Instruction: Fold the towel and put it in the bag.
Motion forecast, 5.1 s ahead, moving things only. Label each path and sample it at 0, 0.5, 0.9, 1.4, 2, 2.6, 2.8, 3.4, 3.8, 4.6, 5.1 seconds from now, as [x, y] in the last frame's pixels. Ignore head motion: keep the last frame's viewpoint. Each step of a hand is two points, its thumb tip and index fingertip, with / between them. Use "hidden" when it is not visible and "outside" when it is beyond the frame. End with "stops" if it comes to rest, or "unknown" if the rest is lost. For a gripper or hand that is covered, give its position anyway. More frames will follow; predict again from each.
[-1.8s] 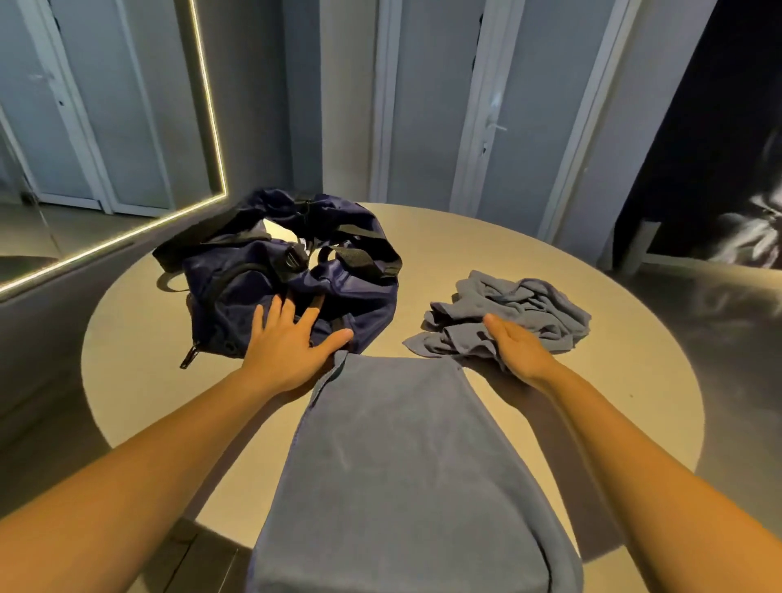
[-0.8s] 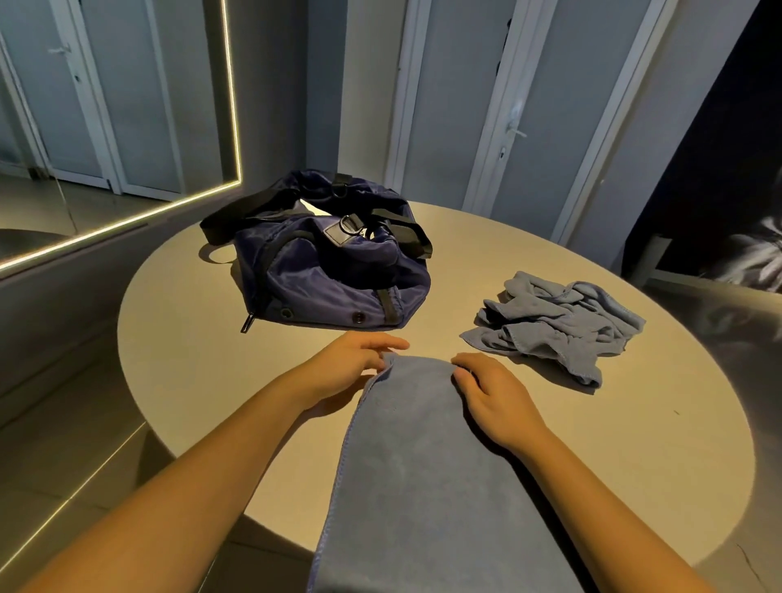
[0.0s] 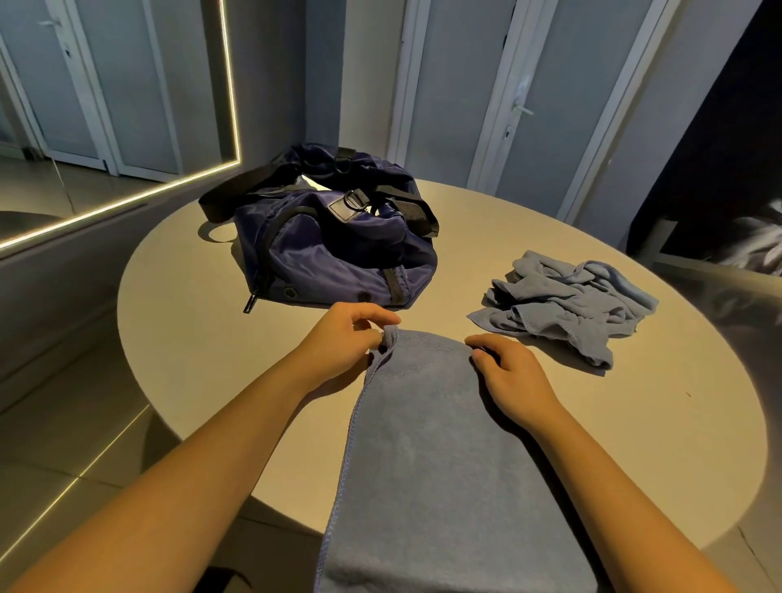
left hand: [378, 337]/[400, 325] [346, 313]/[355, 311] [472, 384]/[444, 335] [469, 378]/[450, 338] [484, 351]/[481, 363] [471, 351]/[479, 343] [468, 351]/[481, 344] [458, 357]/[482, 348] [469, 355]/[484, 346] [492, 370]/[494, 355] [525, 393]/[498, 344]
right hand: [477, 348]/[465, 338] [473, 352]/[466, 340] [509, 345]/[489, 331] [524, 416]/[537, 421] [548, 405]/[541, 410] [540, 390]/[544, 401] [537, 413]/[543, 421] [552, 406]/[558, 414] [538, 389]/[555, 382] [577, 367]/[598, 397] [592, 362]/[608, 374]

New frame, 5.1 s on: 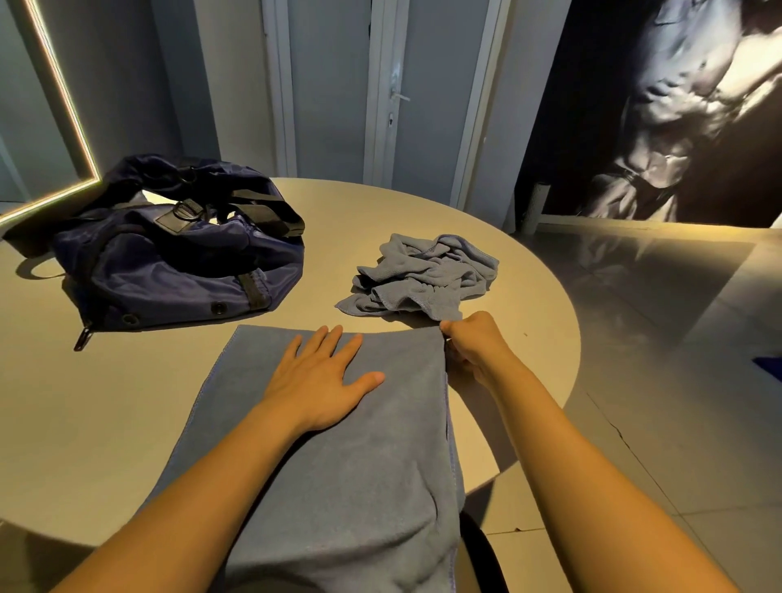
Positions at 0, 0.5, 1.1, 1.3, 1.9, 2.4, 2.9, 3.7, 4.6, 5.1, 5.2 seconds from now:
blue-grey microfiber towel: [332, 455] [320, 444] [306, 437] [304, 441] [315, 439] [309, 433] [296, 399] [311, 351] [310, 406] [308, 421] [308, 422]
left hand: [380, 370]/[360, 329] [359, 358]/[331, 322] [337, 351]/[301, 318] [339, 355]/[302, 319] [219, 355]/[198, 334] [209, 347]/[189, 345] [154, 256]/[175, 246] [184, 226]/[181, 225] [160, 479]/[169, 480] [175, 453]/[178, 456] [233, 405]/[235, 385]
right hand: [443, 327]/[455, 335] [408, 350]/[430, 368] [411, 413]/[444, 420] [411, 408]/[433, 415] [430, 384]/[451, 391] [374, 326]/[383, 316] [384, 234]/[382, 236] [403, 216]/[402, 228] [444, 400]/[428, 399] [435, 391]/[430, 391] [395, 367]/[391, 355]

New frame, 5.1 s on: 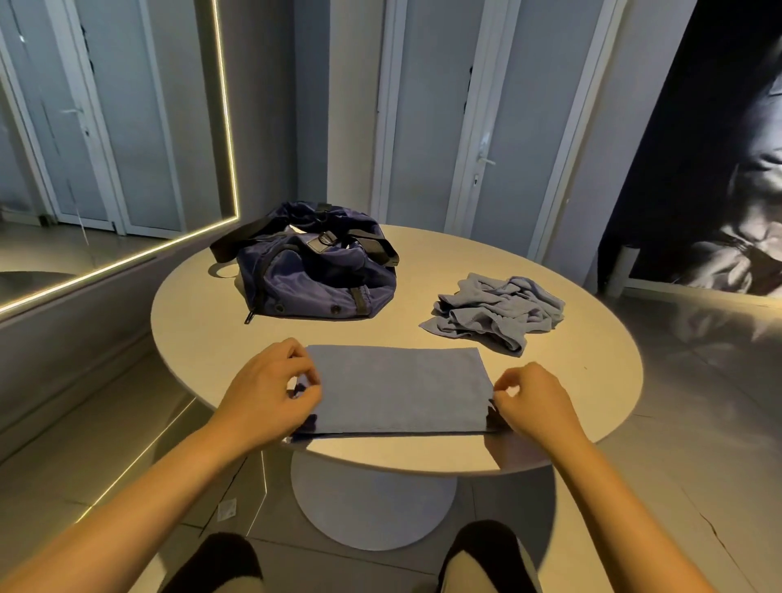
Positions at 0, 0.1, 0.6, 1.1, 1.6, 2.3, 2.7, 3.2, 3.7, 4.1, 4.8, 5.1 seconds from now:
blue-grey microfiber towel: [397, 390] [397, 390] [398, 397] [384, 401] [379, 389] [367, 395] [388, 372] [404, 384] stops
left hand: [317, 385]/[317, 389] [351, 366]/[351, 356] [375, 383]/[348, 347] [339, 388]/[333, 359] [316, 401]/[313, 372] [266, 413]/[294, 399] [336, 322]/[344, 318] [386, 333]/[386, 343] [385, 334]/[376, 339] [384, 334]/[382, 312] [412, 368]/[405, 345] [412, 371]/[407, 347]
right hand: [496, 391]/[492, 392] [466, 364]/[463, 358] [432, 366]/[453, 351] [421, 392]/[433, 364] [332, 473]/[339, 423] [361, 413]/[357, 430] [443, 349]/[437, 367] [462, 366]/[462, 382] [456, 367]/[470, 384] [460, 365]/[468, 369] [452, 378]/[468, 376] [432, 410]/[423, 390]

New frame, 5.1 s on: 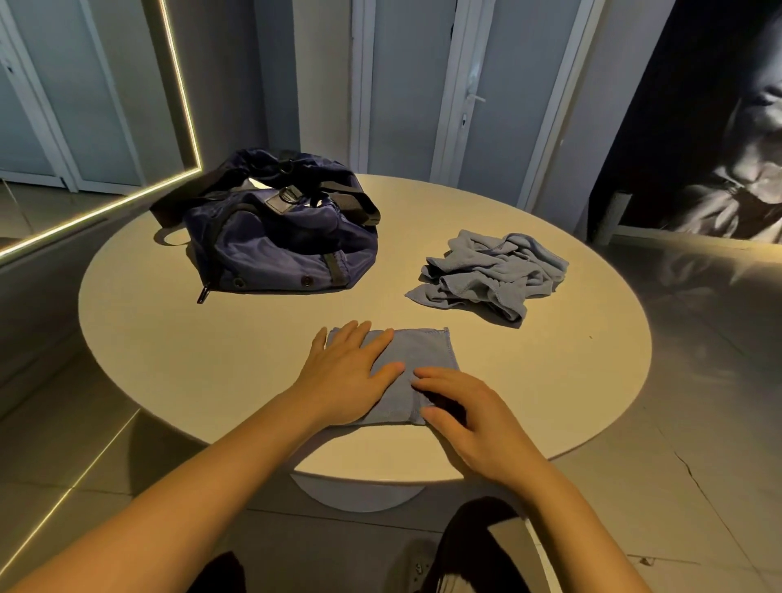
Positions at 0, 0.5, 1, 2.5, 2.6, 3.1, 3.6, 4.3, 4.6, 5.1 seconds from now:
blue-grey microfiber towel: [393, 375] [393, 379] [396, 367] [385, 350] [385, 354] [375, 360] [363, 310] [368, 231] [351, 242] [359, 312]
navy duffel bag: [281, 225] [281, 225] [281, 225] [281, 225] [281, 225] [281, 225] [289, 225] [278, 238] [282, 270] [291, 325]
left hand: [398, 357]/[391, 325] [367, 410]/[368, 379] [357, 388]/[355, 379] [370, 310]/[341, 329] [375, 315]/[338, 328] [367, 299]/[364, 310] [325, 203]/[314, 173] [309, 299]/[313, 263] [284, 320]/[291, 294] [301, 233]/[287, 241]
right hand: [423, 407]/[411, 379] [431, 425]/[427, 374] [444, 376]/[438, 376] [436, 325]/[425, 330] [435, 329]/[426, 334] [406, 349]/[402, 350] [365, 285]/[360, 296] [366, 208]/[375, 229] [340, 222]/[350, 222] [339, 293]/[359, 298]

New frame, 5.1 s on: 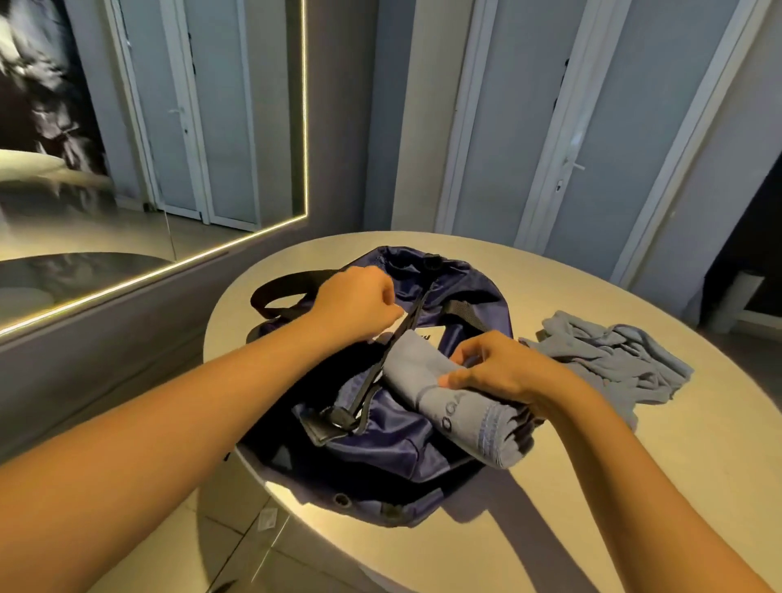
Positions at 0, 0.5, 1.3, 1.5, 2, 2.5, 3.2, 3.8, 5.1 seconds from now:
blue-grey microfiber towel: [452, 399] [471, 337] [374, 281] [370, 296] [370, 299] [404, 295] [393, 299] hidden hidden
navy duffel bag: [373, 385] [381, 384] [363, 334] [366, 332] [372, 330] [369, 330] [376, 348] [375, 363] [362, 329]
left hand: [403, 307]/[388, 312] [384, 288]/[371, 312] [338, 205]/[327, 230] [345, 216]/[334, 238] [357, 222]/[342, 246] [342, 217]/[325, 243] [378, 248]/[367, 277] [394, 318]/[398, 301] [392, 301]/[372, 299]
right hand: [435, 376]/[453, 383] [468, 321]/[479, 332] [383, 266]/[379, 259] [380, 278]/[375, 274] [373, 287]/[367, 277] [354, 295]/[349, 290] [405, 301]/[413, 320] [452, 339]/[483, 358] [477, 334]/[480, 336]

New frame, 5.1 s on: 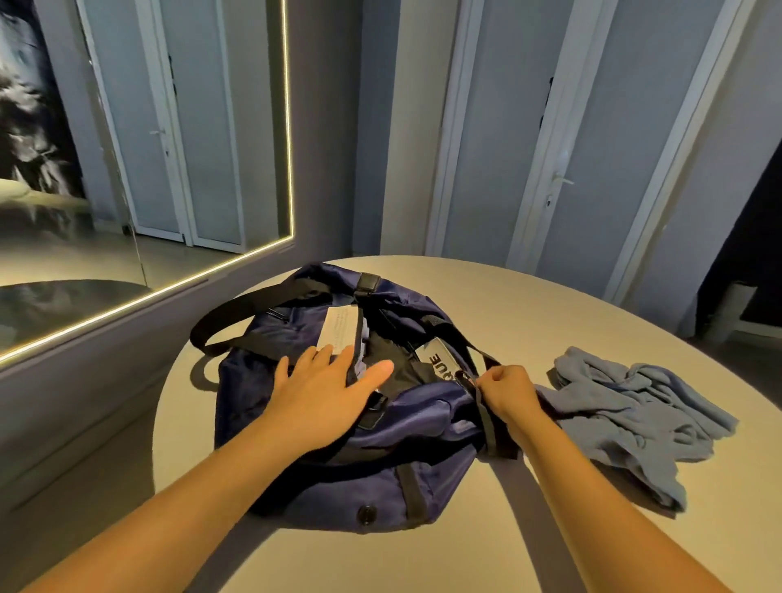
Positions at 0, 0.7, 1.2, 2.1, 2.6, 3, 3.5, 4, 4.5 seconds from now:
navy duffel bag: [348, 397] [345, 360] [355, 364] [317, 358] stops
blue-grey microfiber towel: [623, 425] [623, 425] [583, 434] [514, 508] [509, 507] [525, 428] [504, 401] [498, 473] [500, 453]
left hand: [384, 364]/[360, 353] [377, 368]/[340, 329] [414, 348]/[396, 318] [510, 387]/[498, 424] [502, 400]/[473, 429] [433, 364]/[439, 381] [386, 290]/[394, 300] [504, 353]/[515, 352] [428, 308]/[440, 311]
right hand: [484, 384]/[488, 389] [531, 380]/[523, 380] [561, 479]/[560, 453] [643, 516]/[637, 504] [596, 402]/[596, 420] [654, 285]/[648, 312] [626, 277]/[622, 307] [526, 334]/[528, 356] [620, 375]/[639, 399]

